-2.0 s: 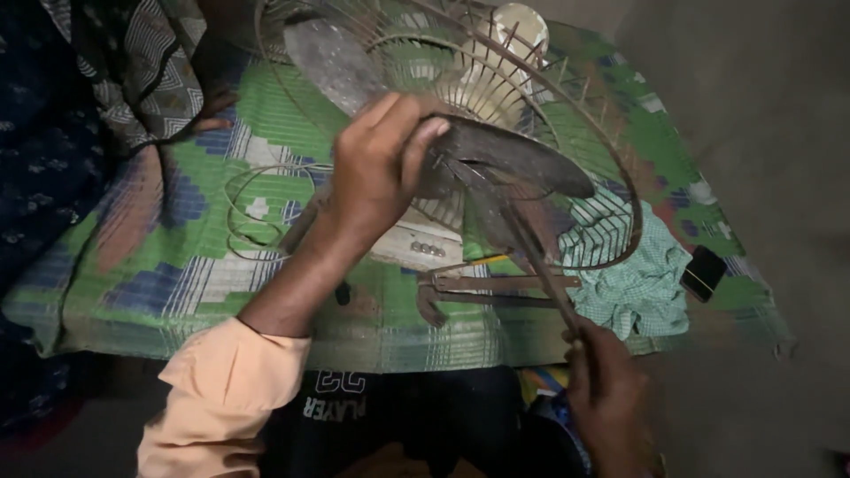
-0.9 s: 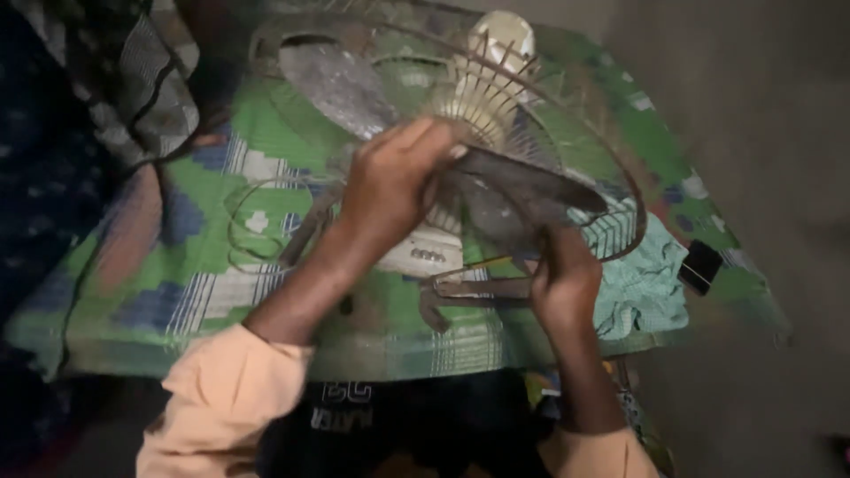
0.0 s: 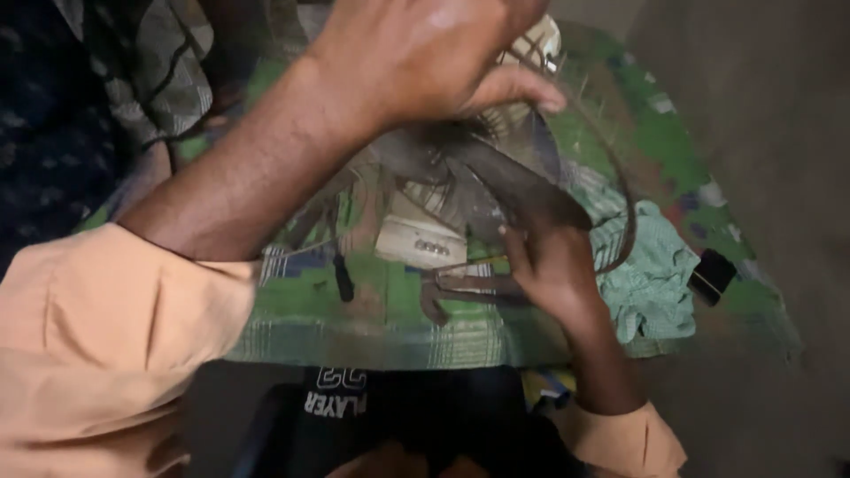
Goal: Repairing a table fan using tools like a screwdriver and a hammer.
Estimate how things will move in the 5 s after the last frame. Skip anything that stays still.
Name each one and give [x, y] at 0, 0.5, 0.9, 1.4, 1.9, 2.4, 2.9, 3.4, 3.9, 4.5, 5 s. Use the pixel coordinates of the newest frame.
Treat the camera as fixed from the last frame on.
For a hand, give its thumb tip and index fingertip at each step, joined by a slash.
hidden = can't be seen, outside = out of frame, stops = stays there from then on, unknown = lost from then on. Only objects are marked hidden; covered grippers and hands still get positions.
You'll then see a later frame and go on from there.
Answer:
table fan with wire cage and grey blades: [465, 143] [475, 147] [482, 150] [459, 161] [477, 173] [501, 184] [462, 169] [466, 163] [469, 157] [434, 154] [441, 158]
long flat metal file: [485, 193] [479, 196] [478, 197] [476, 198] hidden hidden [483, 206] [467, 203] [466, 185] [502, 191] [514, 210]
right hand: [507, 231]/[516, 220] [492, 228]/[505, 203] [482, 253]/[484, 233] [507, 226]/[502, 205] [532, 192]/[540, 190] [528, 202]/[532, 191] [508, 237]/[509, 217] [456, 253]/[480, 197] [482, 222]/[494, 193] [550, 224]/[542, 209] [566, 258]/[557, 234]

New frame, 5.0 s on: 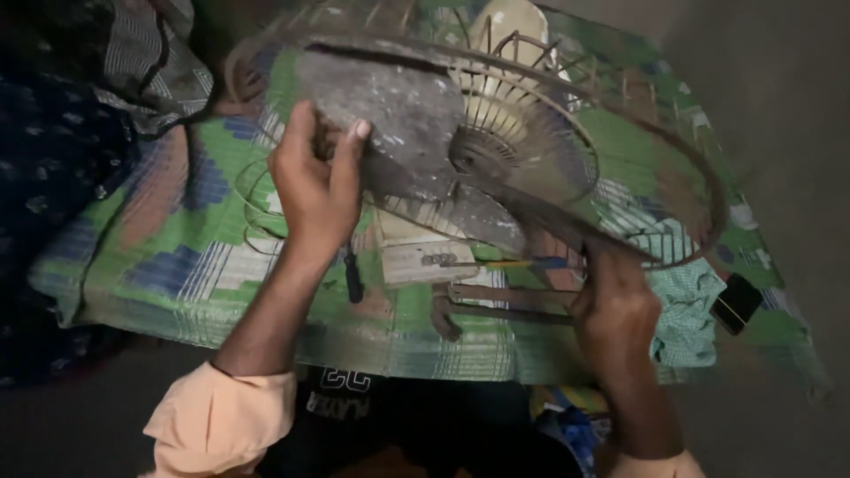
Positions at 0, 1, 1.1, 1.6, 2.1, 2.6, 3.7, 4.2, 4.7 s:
table fan with wire cage and grey blades: [471, 157] [478, 160] [480, 158] [475, 152] [485, 162] [464, 157] [474, 148] [474, 148] [481, 173]
long flat metal file: [545, 219] [526, 247] [518, 250] [505, 255] [520, 284] [518, 319] [440, 349] [517, 380] hidden
left hand: [356, 121]/[331, 131] [382, 105]/[370, 83] [382, 103]/[371, 85] [365, 93]/[355, 76] [357, 89]/[354, 84] [329, 101]/[330, 97] [336, 291]/[323, 258] [326, 199]/[313, 168] [407, 139]/[399, 125]
right hand: [596, 275]/[589, 248] [540, 280]/[547, 263] [527, 281]/[534, 260] [510, 298]/[524, 286] [529, 309]/[537, 311] [500, 403]/[494, 390] [466, 419]/[466, 397] [529, 436]/[518, 428] unknown

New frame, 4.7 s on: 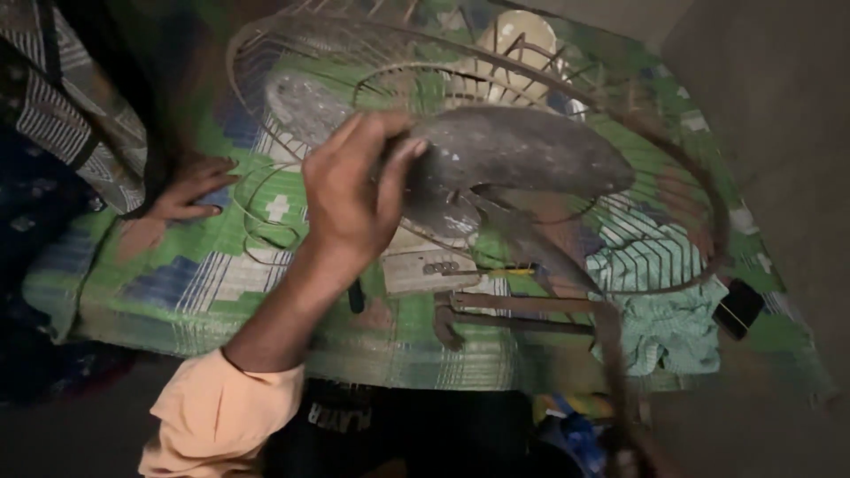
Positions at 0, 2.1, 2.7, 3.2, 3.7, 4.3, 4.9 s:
table fan with wire cage and grey blades: [478, 166] [479, 159] [486, 145] [480, 147] [473, 161] stops
long flat metal file: hidden [531, 196] [515, 196] [501, 193] [503, 202] [508, 211] [500, 214]
left hand: [407, 131]/[400, 117] [507, 102]/[475, 22] [550, 55]/outside [514, 37]/outside [449, 124]/[372, 12] [451, 321]/[441, 281] [416, 146]/[414, 124]

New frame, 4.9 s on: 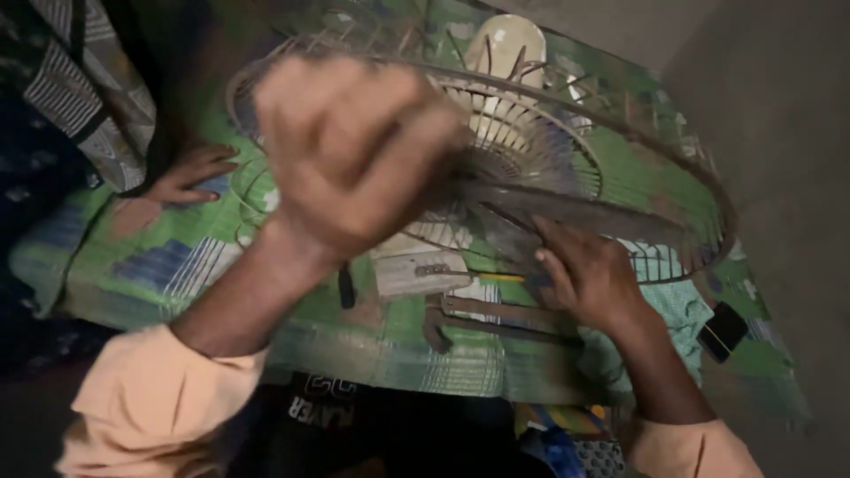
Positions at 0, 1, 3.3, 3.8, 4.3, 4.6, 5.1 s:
table fan with wire cage and grey blades: [491, 173] [491, 166] hidden [491, 167] [475, 169] stops
long flat metal file: [515, 226] [511, 219] [493, 214] [500, 207] [549, 209] [547, 216] [559, 222]
left hand: [447, 146]/[449, 122] [476, 89]/[534, 49] unknown
right hand: [540, 255]/[537, 217] [531, 258]/[538, 217] [480, 264]/[526, 221] [497, 264]/[539, 214] [603, 237]/[594, 219] [616, 250]/[602, 225] [638, 266]/[623, 235]

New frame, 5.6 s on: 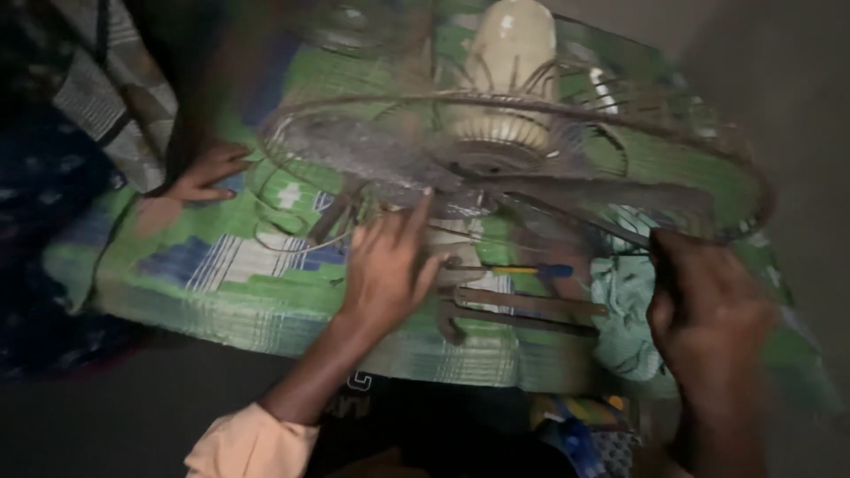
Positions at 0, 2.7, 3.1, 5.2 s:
long flat metal file: [584, 222] [693, 428] [659, 408] hidden
left hand: [444, 256]/[422, 192] [419, 212]/[398, 186] [447, 269]/[439, 260] [467, 301]/[449, 257]
right hand: [675, 267]/[668, 239] outside [624, 443]/[595, 444] unknown

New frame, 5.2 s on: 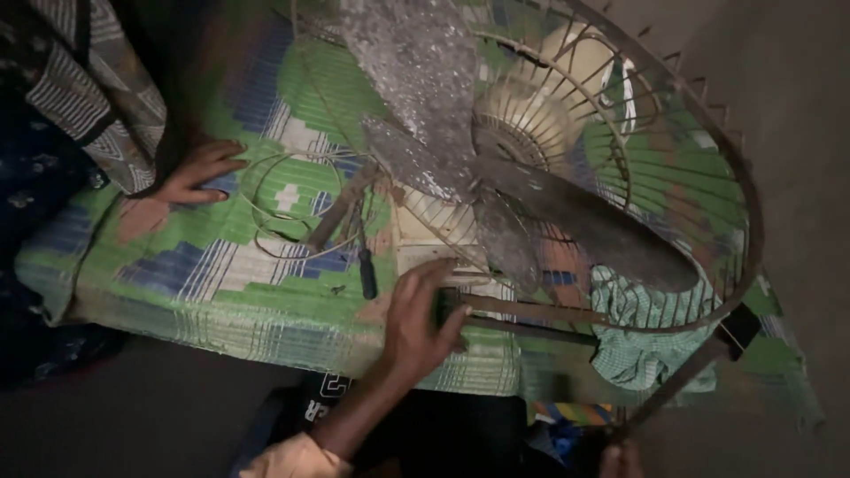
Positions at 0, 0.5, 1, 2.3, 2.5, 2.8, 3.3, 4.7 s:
table fan with wire cage and grey blades: [498, 162] [498, 162] [498, 162] [498, 162] [498, 162] [498, 162] [498, 162] [551, 186]
long flat metal file: hidden hidden hidden [518, 365] [490, 356] [543, 381] [639, 311] [656, 364]
left hand: [463, 308]/[446, 265] [427, 306]/[402, 293] [421, 330]/[410, 317] [434, 286]/[420, 251] [402, 307]/[338, 247] [400, 270]/[371, 215] [398, 320]/[374, 271] [496, 201]/[503, 167]

